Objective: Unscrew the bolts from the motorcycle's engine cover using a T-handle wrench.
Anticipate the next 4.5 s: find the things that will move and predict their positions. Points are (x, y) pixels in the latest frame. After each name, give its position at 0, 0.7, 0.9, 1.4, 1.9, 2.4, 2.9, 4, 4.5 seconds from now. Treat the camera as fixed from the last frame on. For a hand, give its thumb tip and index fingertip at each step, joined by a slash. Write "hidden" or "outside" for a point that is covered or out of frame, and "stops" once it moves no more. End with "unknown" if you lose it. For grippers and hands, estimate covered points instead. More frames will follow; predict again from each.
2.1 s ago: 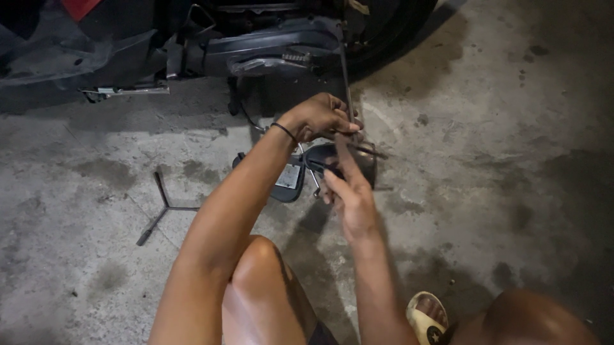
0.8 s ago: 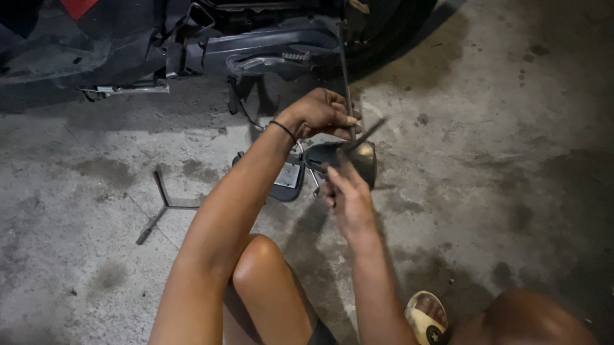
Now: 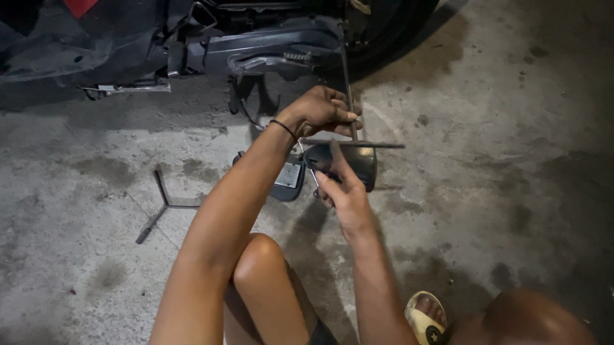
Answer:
left hand: (361, 117)/(350, 102) (356, 114)/(352, 102) (356, 116)/(352, 103) (360, 115)/(354, 101) (364, 131)/(353, 126) (365, 132)/(356, 124) (365, 126)/(356, 118) (358, 124)/(353, 116) (356, 121)/(353, 107)
right hand: (321, 176)/(337, 143) (337, 169)/(357, 138) (332, 173)/(350, 138) (347, 168)/(358, 142) (340, 168)/(350, 138) (323, 176)/(332, 144) (361, 166)/(362, 158) (360, 162)/(379, 143) (317, 181)/(332, 157)

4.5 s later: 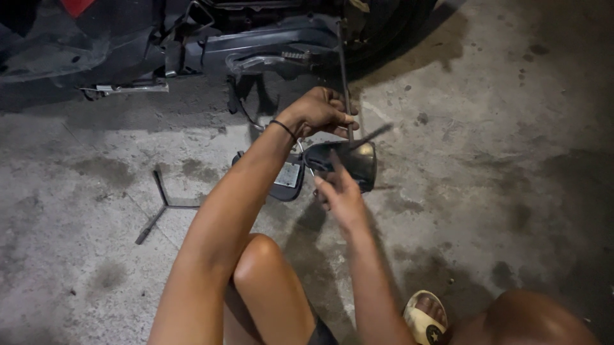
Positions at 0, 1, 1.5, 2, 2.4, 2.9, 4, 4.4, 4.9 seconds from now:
left hand: (356, 119)/(353, 105) (358, 118)/(354, 105) (363, 142)/(351, 135) (360, 138)/(353, 128) (355, 139)/(349, 133) (358, 129)/(351, 117) (354, 122)/(349, 108) (353, 127)/(345, 118) (354, 135)/(347, 133)
right hand: (317, 180)/(331, 156) (327, 172)/(342, 146) (318, 175)/(331, 147) (341, 166)/(344, 154) (334, 171)/(353, 143) (328, 171)/(334, 153) (348, 171)/(358, 147) (352, 165)/(353, 144) (365, 154)/(372, 131)

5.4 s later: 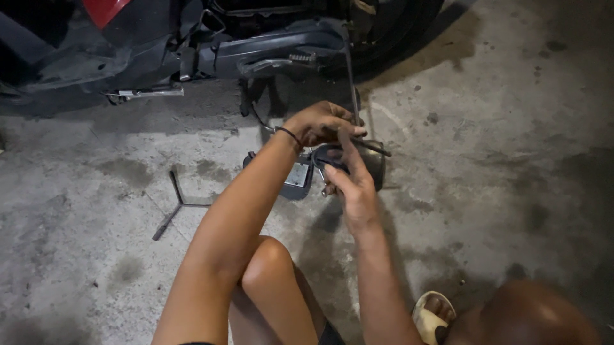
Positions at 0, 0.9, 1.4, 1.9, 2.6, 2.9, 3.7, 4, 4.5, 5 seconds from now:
long dark T-handle wrench: (353, 98) (354, 95) (352, 101) (354, 92) (344, 88) (343, 92) (334, 90) (334, 93) (342, 94) (343, 96)
left hand: (361, 132)/(353, 124) (363, 127)/(355, 118) (358, 135)/(350, 127) (362, 125)/(353, 116) (321, 137)/(318, 130) (336, 150)/(332, 145) (355, 138)/(331, 103) (353, 155)/(329, 120) (342, 173)/(317, 146) (378, 178)/(363, 153)
right hand: (329, 167)/(345, 136) (370, 144)/(367, 141) (376, 115)/(365, 111) (354, 98)/(349, 99) (344, 89)/(340, 93) (343, 85)/(338, 90) (329, 78)/(325, 83) (332, 89)/(325, 89) (339, 91)/(332, 93) (341, 88)/(333, 88)

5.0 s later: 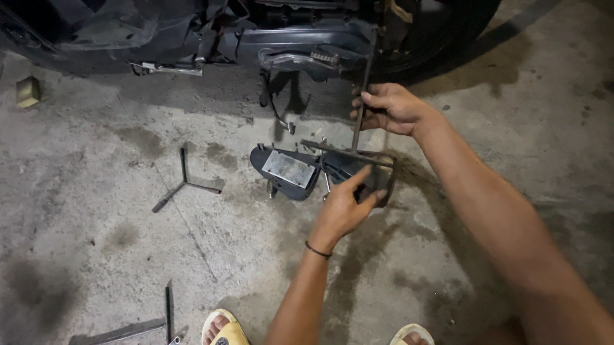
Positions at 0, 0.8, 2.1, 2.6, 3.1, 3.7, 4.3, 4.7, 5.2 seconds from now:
long dark T-handle wrench: (363, 103) (362, 102) (350, 98) (359, 102) stops
left hand: (382, 195)/(372, 166) (349, 167)/(347, 159) (351, 153)/(326, 124) (353, 171)/(342, 164) (365, 168)/(361, 169) (363, 151)/(335, 118) (351, 163)/(350, 159) (384, 164)/(381, 163) (350, 154)/(322, 129)
right hand: (362, 94)/(355, 93) (363, 86)/(356, 87) (351, 90)/(344, 88) (360, 88)/(355, 90) (353, 99)/(346, 94) (354, 88)/(350, 89) (358, 95)/(352, 93) (352, 104)/(345, 99) (352, 95)/(347, 95)

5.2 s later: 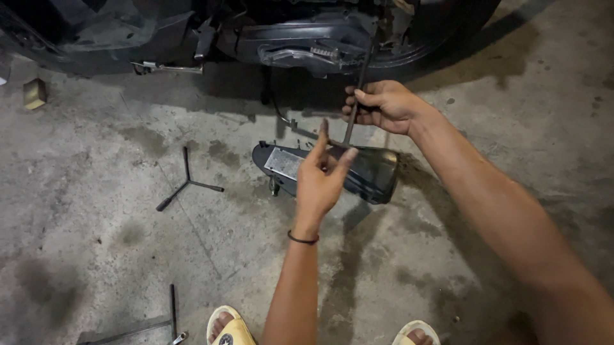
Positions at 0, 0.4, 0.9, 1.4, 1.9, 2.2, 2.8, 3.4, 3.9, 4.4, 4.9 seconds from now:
left hand: (351, 152)/(323, 127) (386, 187)/(363, 167) (395, 167)/(366, 132) (378, 186)/(347, 156) (392, 166)/(362, 131) (360, 168)/(325, 141) (392, 174)/(364, 137) (400, 199)/(381, 169) (349, 166)/(323, 140) (406, 203)/(386, 164) (356, 178)/(328, 157)
right hand: (353, 92)/(348, 92) (359, 91)/(353, 91) (360, 84)/(354, 88) (361, 84)/(356, 87) (361, 80)/(357, 84) (364, 84)/(357, 85) (365, 80)/(360, 84) (363, 81)/(357, 84) stops

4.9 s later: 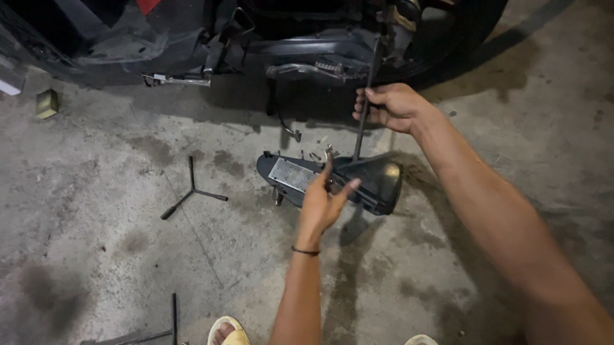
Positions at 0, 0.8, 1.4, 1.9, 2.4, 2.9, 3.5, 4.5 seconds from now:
long dark T-handle wrench: (366, 107) (366, 107) (363, 108) (361, 104) (370, 104) (376, 114) (383, 120) (400, 115)
left hand: (359, 183)/(332, 164) (354, 173)/(326, 150) (372, 168)/(374, 175) (366, 151)/(372, 172) (376, 130)/(348, 128) (388, 145)/(374, 144) (395, 145)/(383, 144) (417, 141)/(405, 137)
right hand: (365, 91)/(358, 91) (365, 88)/(359, 89) (364, 88)/(357, 89) (359, 99)/(352, 99) (361, 99)/(363, 100) (365, 107)/(376, 108) (444, 84)/(437, 96) (366, 171)/(354, 164)

